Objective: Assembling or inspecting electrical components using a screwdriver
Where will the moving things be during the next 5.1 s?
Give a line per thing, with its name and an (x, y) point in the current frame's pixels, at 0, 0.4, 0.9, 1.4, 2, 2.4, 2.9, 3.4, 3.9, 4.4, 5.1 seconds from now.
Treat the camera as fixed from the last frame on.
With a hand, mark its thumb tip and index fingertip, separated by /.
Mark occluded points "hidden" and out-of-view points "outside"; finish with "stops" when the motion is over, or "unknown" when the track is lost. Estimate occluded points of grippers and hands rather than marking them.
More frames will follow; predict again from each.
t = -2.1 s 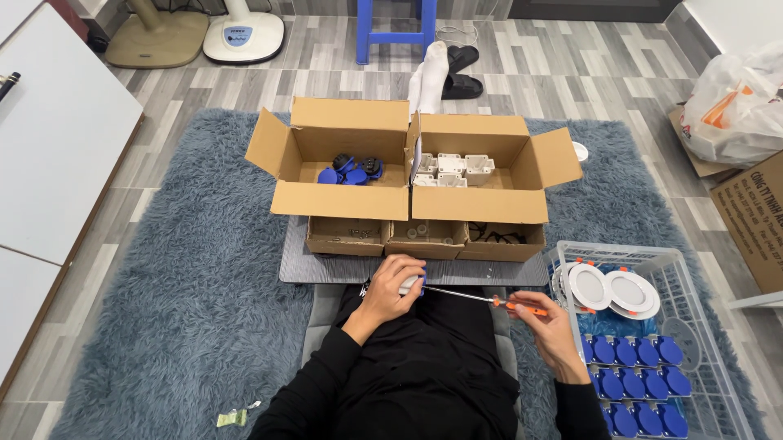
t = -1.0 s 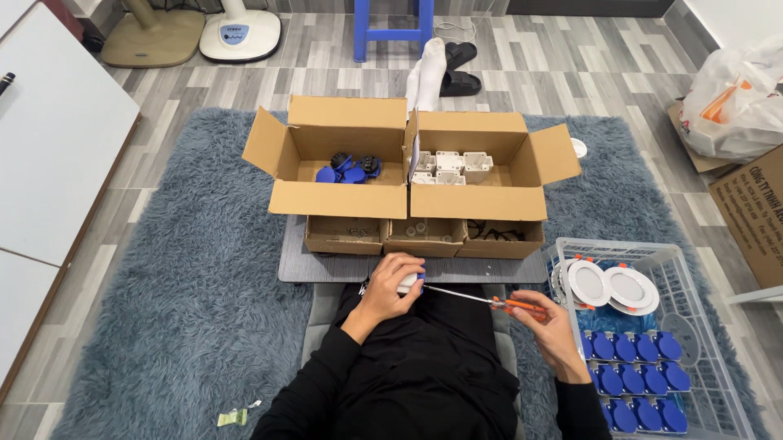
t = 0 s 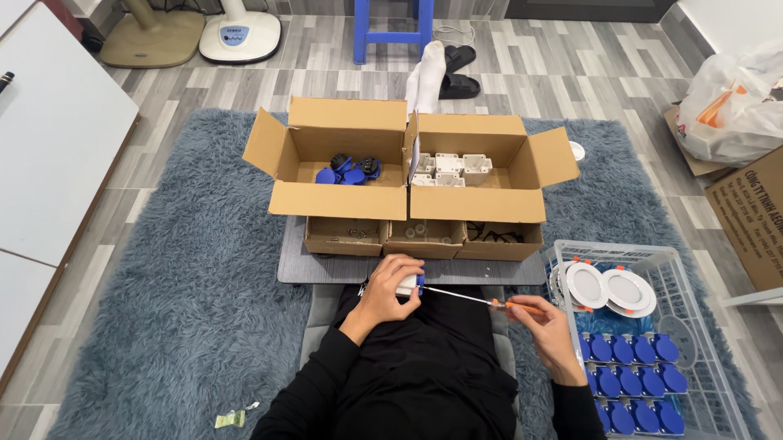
orange-handled screwdriver: (487, 302) (485, 304) (485, 305) (486, 303) (494, 301) (502, 296) (495, 287) (492, 290) (493, 293) stops
left hand: (416, 290)/(422, 271) (416, 290)/(422, 271) (416, 291)/(421, 271) (417, 290)/(422, 271) (422, 285)/(426, 279) (371, 244)/(371, 240) (409, 288)/(409, 264) (419, 292)/(415, 258) (417, 294)/(420, 267) (411, 292)/(419, 278) (420, 286)/(421, 275)
right hand: (516, 311)/(512, 298) (517, 307)/(510, 299) (522, 301)/(507, 299) (518, 309)/(510, 298) (530, 308)/(522, 300) (537, 306)/(528, 297) (534, 305)/(527, 291) (533, 302)/(527, 292) (535, 300)/(528, 293) (539, 303)/(531, 297) (530, 301)/(523, 292)

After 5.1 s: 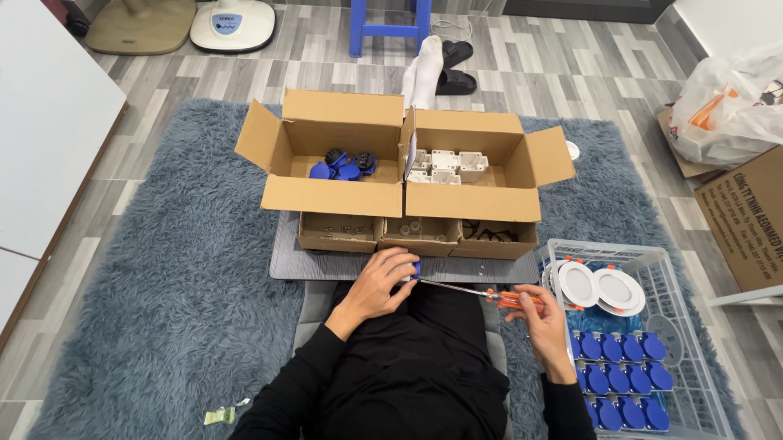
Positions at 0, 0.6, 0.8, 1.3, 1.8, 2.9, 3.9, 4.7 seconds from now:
right hand: (523, 297)/(516, 288) (512, 304)/(502, 292) (510, 299)/(500, 296) (511, 294)/(496, 288) (505, 309)/(507, 286) (505, 305)/(505, 287) (508, 309)/(505, 300) (521, 303)/(509, 298)

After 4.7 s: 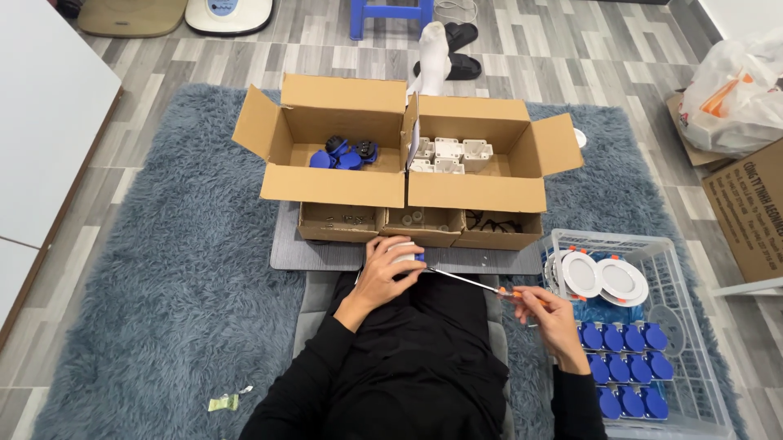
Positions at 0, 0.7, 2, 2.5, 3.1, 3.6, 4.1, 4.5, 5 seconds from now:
orange-handled screwdriver: (492, 288) (432, 320) (476, 296) (484, 290) (483, 288) (482, 289) stops
left hand: (421, 272)/(422, 267) (354, 229)/(352, 224) (411, 278)/(421, 255) (424, 279)/(422, 271) (423, 276)/(422, 270) (423, 277)/(423, 270) (421, 276)/(425, 271) (417, 279)/(424, 272) (415, 280)/(423, 271)
right hand: (526, 296)/(514, 290) (464, 314)/(453, 312) (518, 298)/(507, 292) (532, 293)/(522, 286) (526, 291)/(516, 284) (514, 298)/(511, 288) (516, 290)/(509, 281) (517, 288)/(503, 286) (510, 291)/(502, 284)

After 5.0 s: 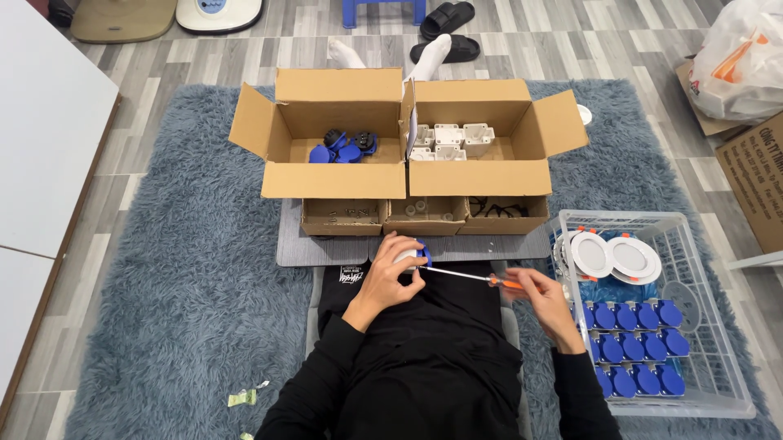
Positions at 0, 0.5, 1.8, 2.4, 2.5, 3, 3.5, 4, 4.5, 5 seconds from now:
orange-handled screwdriver: (485, 279) (486, 278) (481, 292) (420, 308) (418, 309) (415, 309) (416, 315) (436, 321) (444, 318) (444, 318)
blue socket cover with black core: (425, 257) (425, 256) (424, 256) (424, 256) (424, 256) (420, 253) (409, 258) (409, 258) (426, 295) (422, 289)
left hand: (418, 270)/(426, 261) (417, 269)/(426, 261) (387, 245)/(392, 243) (378, 237)/(381, 231) (403, 261)/(411, 243) (416, 278)/(429, 258) (411, 279)/(420, 255) (418, 278)/(419, 256) (441, 320)/(432, 292) (435, 308)/(431, 287)
right hand: (515, 276)/(507, 269) (514, 278)/(508, 270) (515, 284)/(502, 283) (448, 302)/(441, 297) (444, 309)/(439, 300) (438, 316)/(436, 302) (444, 326)/(435, 311) (454, 333)/(455, 318) (446, 290)/(442, 274) (463, 284)/(457, 273)

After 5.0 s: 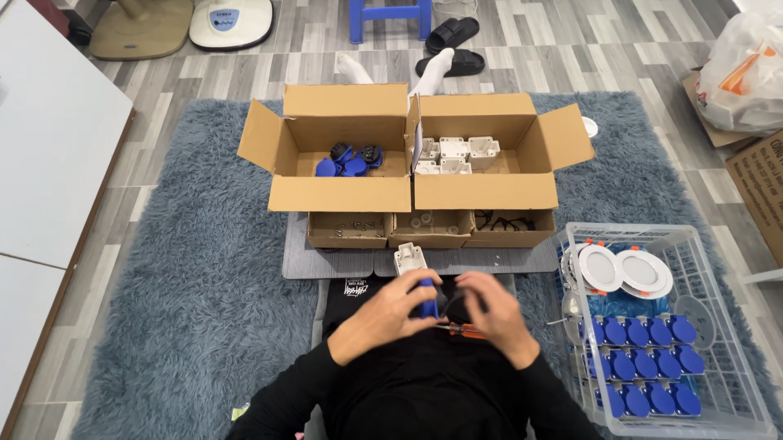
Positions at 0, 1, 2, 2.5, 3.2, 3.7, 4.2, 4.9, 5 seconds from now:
blue socket cover with black core: (427, 299) (385, 283) (374, 298) (374, 299) (377, 301) (370, 295) (365, 291) stops
left hand: (440, 318)/(435, 297) (389, 291)/(374, 277) (388, 296)/(389, 288) (388, 295)/(388, 288) (389, 292)/(387, 296) (382, 283)/(380, 286) (378, 277)/(377, 283) stops
right hand: (468, 295)/(462, 284) (481, 308)/(480, 304) (468, 341)/(462, 329) (470, 342)/(464, 330) (466, 349)/(459, 342) (459, 340)/(456, 320) (451, 341)/(444, 328) (447, 339)/(444, 320) (445, 342)/(439, 331)

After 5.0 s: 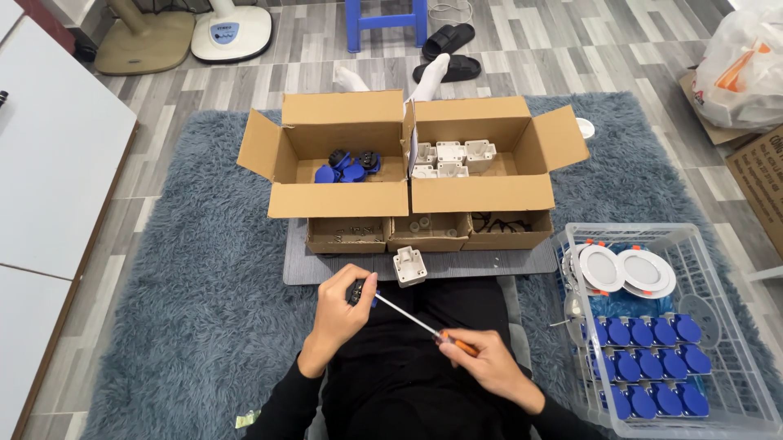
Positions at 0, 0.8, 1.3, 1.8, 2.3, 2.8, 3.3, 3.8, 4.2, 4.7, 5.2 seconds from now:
blue socket cover with black core: (360, 293) (358, 292) (360, 291) (358, 290) (354, 287) (362, 288) (364, 287) (362, 289) (359, 290) (355, 295) (365, 312)
left hand: (374, 279)/(371, 284) (378, 282)/(370, 288) (379, 281)/(369, 284) (376, 279)/(370, 284) (371, 275)/(366, 279) (381, 278)/(374, 284) (384, 279)/(376, 286) (375, 276)/(371, 284) (371, 276)/(369, 286) (365, 280)/(364, 289) (376, 299)/(376, 299)
right hand: (445, 347)/(438, 335) (442, 350)/(437, 331) (444, 345)/(440, 325) (439, 348)/(436, 330) (440, 350)/(428, 347) (444, 355)/(437, 352) (446, 354)/(442, 340) (441, 354)/(427, 358) (438, 354)/(426, 356) (437, 350)/(422, 356) (449, 342)/(446, 331)

